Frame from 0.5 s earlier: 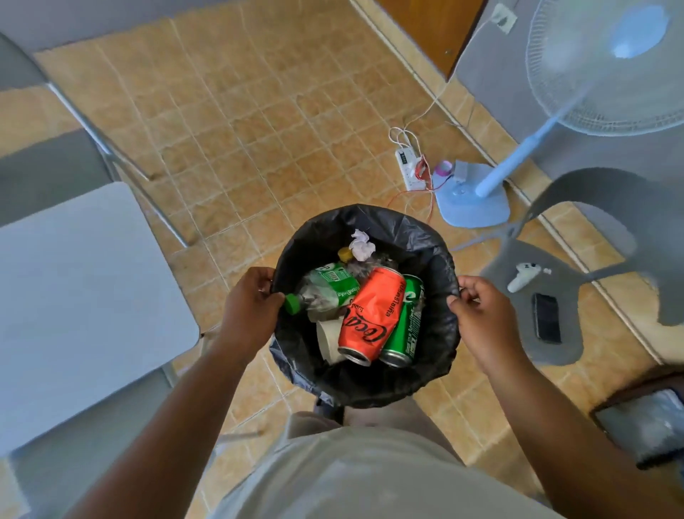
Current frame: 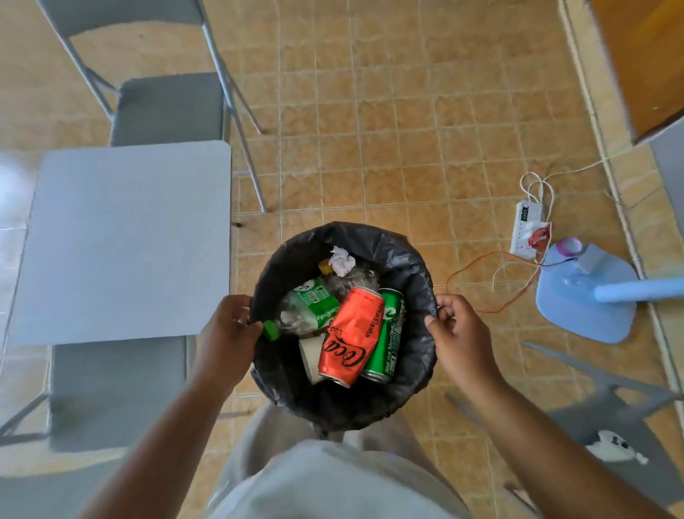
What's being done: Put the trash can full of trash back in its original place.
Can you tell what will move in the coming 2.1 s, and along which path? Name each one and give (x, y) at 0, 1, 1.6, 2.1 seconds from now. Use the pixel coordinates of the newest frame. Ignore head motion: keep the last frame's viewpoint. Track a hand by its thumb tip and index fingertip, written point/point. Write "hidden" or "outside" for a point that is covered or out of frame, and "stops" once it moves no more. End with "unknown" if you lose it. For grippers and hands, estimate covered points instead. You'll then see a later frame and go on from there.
trash can with black liner and trash: (344, 324) (313, 284) (306, 261) (305, 261)
left hand: (257, 328)/(258, 306) (269, 296)/(270, 286) (265, 274)/(266, 264) (267, 278)/(268, 265)
right hand: (428, 318)/(431, 301) (357, 278)/(358, 271) (343, 258)/(345, 251) (345, 261)/(341, 253)

